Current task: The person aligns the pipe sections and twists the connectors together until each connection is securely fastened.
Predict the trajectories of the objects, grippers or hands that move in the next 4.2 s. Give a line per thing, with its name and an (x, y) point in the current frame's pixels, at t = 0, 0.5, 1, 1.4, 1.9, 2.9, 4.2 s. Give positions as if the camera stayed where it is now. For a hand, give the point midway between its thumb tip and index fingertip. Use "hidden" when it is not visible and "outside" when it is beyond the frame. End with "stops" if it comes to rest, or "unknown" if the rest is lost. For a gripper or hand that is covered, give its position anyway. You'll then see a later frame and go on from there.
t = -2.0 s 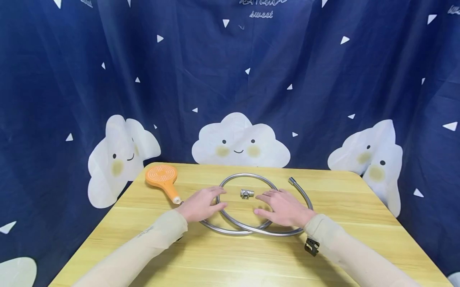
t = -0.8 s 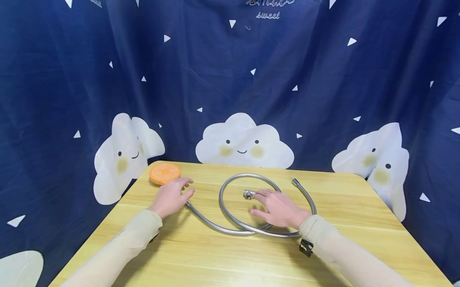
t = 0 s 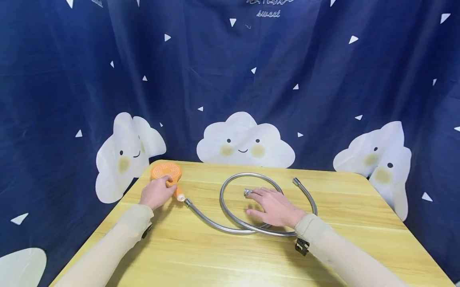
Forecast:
right hand: (246, 205) (241, 207) (234, 206) (228, 204) (221, 201) (216, 202) (209, 205)

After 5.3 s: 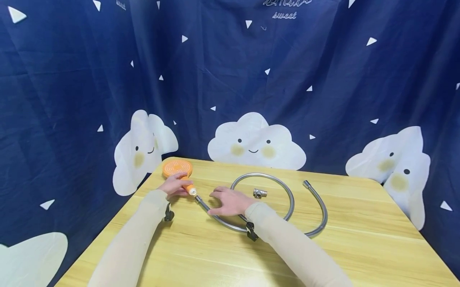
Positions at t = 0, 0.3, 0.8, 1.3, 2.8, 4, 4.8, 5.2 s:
orange shower head: (179, 173) (178, 173) (178, 173) (179, 173) (177, 172) (174, 167) stops
right hand: (207, 204) (205, 206) (204, 208) (203, 210) (204, 205) (202, 204) (202, 200) (201, 197)

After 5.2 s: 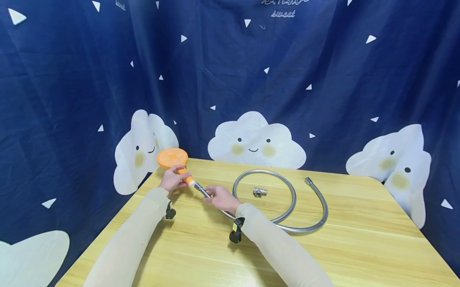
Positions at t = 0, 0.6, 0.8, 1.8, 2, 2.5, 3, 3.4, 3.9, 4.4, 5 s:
orange shower head: (175, 163) (173, 163) (174, 162) (175, 159) (175, 157) (175, 154) (173, 153) (174, 150) (176, 147) stops
left hand: (185, 171) (184, 170) (184, 170) (186, 167) (186, 166) (187, 164) (186, 163) (187, 160) (189, 159) stops
right hand: (200, 196) (201, 190) (202, 191) (201, 192) (201, 190) (200, 185) (200, 186) (199, 188) (200, 186) stops

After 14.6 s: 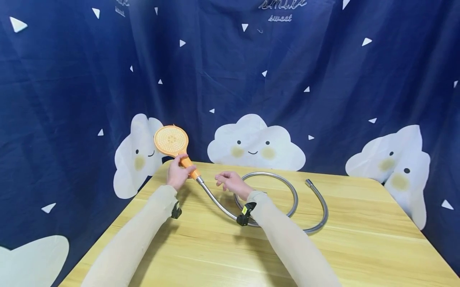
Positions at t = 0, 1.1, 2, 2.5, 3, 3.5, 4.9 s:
orange shower head: (175, 148) (175, 157) (176, 161) (176, 165) (177, 168) (177, 170) (179, 173)
left hand: (189, 162) (189, 168) (188, 171) (188, 173) (188, 176) (189, 179) (190, 181)
right hand: (214, 178) (239, 177) (257, 176) (269, 177) (281, 179) (289, 180) (300, 179)

